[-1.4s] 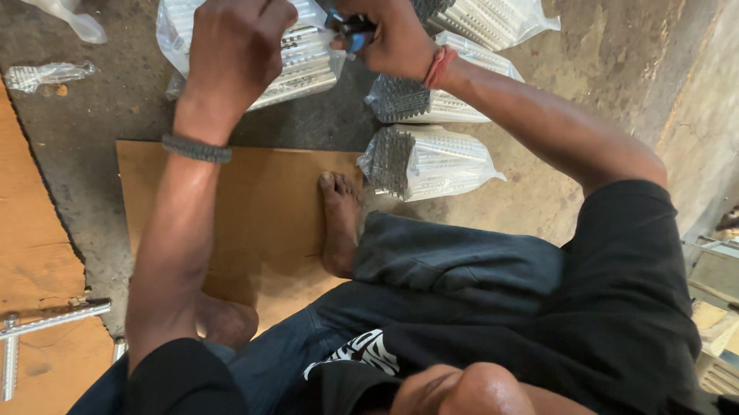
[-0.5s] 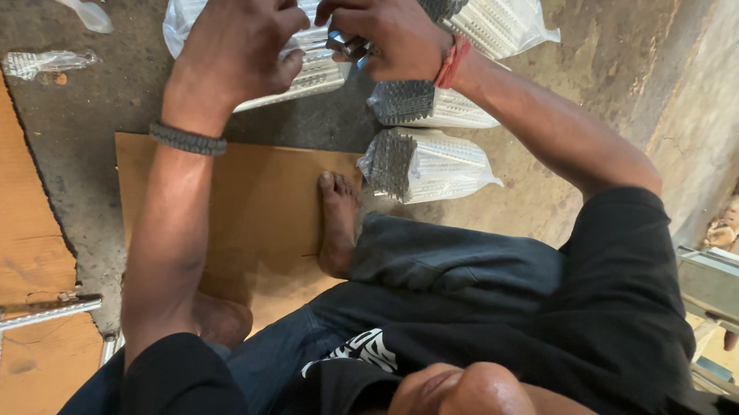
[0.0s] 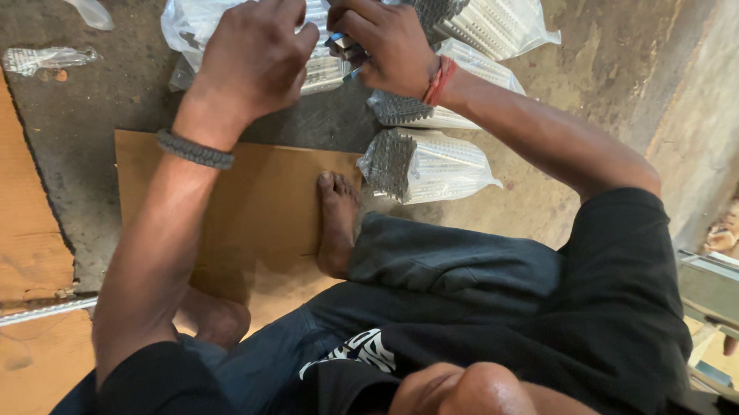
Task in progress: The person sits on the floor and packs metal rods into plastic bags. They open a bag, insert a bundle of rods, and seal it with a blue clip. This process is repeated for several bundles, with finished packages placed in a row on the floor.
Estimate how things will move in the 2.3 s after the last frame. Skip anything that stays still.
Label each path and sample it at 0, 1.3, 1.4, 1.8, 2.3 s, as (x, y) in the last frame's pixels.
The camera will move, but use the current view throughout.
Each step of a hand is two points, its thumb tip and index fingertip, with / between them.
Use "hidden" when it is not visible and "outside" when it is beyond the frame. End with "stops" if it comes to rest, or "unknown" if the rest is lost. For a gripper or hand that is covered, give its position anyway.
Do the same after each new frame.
small blue and metal stapler: (348, 50) (340, 39) (339, 34) (335, 21) (353, 20)
left hand: (290, 54)/(289, 47) (312, 50)/(296, 48) (312, 50)/(297, 48) (312, 43)/(308, 33) (312, 36)/(309, 39)
right hand: (365, 55)/(341, 28) (350, 38)/(339, 17) (342, 34)/(337, 14) (325, 34)/(338, 10) (352, 45)/(343, 1)

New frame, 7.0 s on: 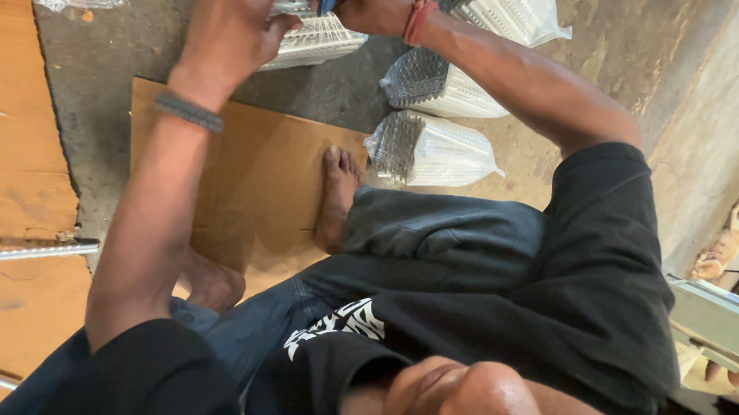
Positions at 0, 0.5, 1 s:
small blue and metal stapler: hidden outside (312, 14)

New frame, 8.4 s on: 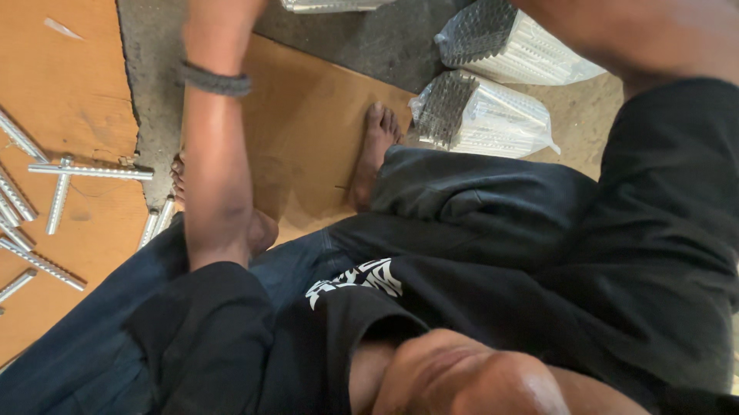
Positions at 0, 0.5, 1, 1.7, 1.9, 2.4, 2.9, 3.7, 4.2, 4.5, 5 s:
clear plastic bag of metal rods: (335, 5) (335, 5) (335, 5) (335, 5) (335, 5) outside outside outside outside outside outside

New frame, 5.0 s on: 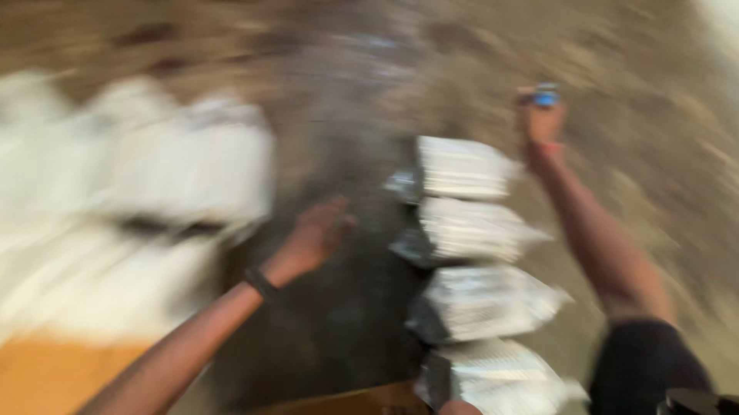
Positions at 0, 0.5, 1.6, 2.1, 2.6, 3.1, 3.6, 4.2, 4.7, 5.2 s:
clear plastic bag of metal rods: (222, 164) (222, 164) (294, 306) (286, 339) (289, 331) (281, 354) (296, 341) (280, 360) (281, 369) (282, 368)
small blue and metal stapler: (545, 97) (243, 235) (350, 262) hidden hidden hidden hidden hidden (329, 330) (329, 330)
left hand: (345, 226)/(339, 205) (224, 322)/(202, 305) (247, 329)/(244, 326) (260, 378)/(200, 338) (239, 343)/(247, 334) (184, 390)/(202, 345) (221, 357)/(232, 311) (232, 371)/(233, 367) (213, 382)/(216, 378) outside
right hand: (525, 95)/(520, 107) (256, 250)/(272, 234) (346, 279)/(362, 283) (350, 290)/(353, 278) (330, 292)/(330, 290) (368, 269)/(331, 269) (323, 284)/(299, 273) (331, 331)/(327, 325) (337, 333)/(340, 327) (347, 328)/(347, 325)

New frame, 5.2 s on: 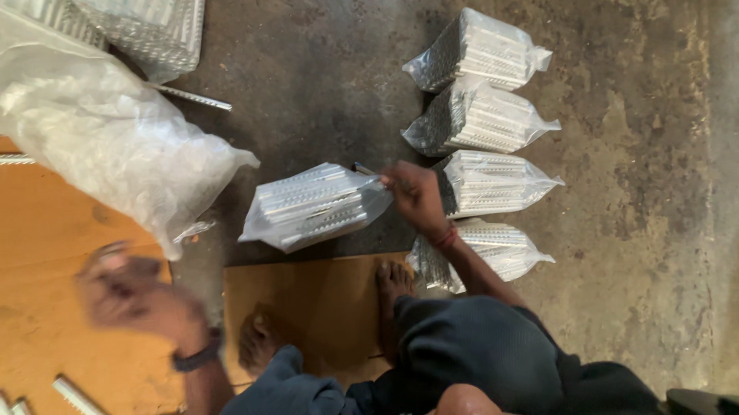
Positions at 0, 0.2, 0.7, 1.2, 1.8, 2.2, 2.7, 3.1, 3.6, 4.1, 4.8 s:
clear plastic bag of metal rods: (314, 207) (308, 210) (314, 215) (313, 212) (313, 212) (314, 212) (314, 213) (301, 215) (301, 214) (297, 215) (289, 218)
small blue and metal stapler: (364, 169) (364, 169) (364, 169) (364, 169) (364, 169) (364, 169) (364, 169) (364, 169) (378, 163) (390, 158) hidden
left hand: (118, 250)/(124, 251) (272, 277)/(194, 209) (263, 230)/(260, 229) (255, 224)/(251, 220) (286, 249)/(275, 223) (278, 244)/(276, 239) (273, 235)/(268, 229) (370, 209)/(363, 204) (367, 206)/(360, 205) stops
right hand: (378, 179)/(378, 177) (376, 181)/(374, 175) (383, 195)/(377, 194) (382, 194)/(370, 189) (385, 216)/(372, 195) (385, 208)/(380, 203) (388, 200)/(382, 198) (383, 201)/(379, 197) (360, 191)/(355, 172) (386, 173)/(388, 149) (376, 205)/(368, 181)

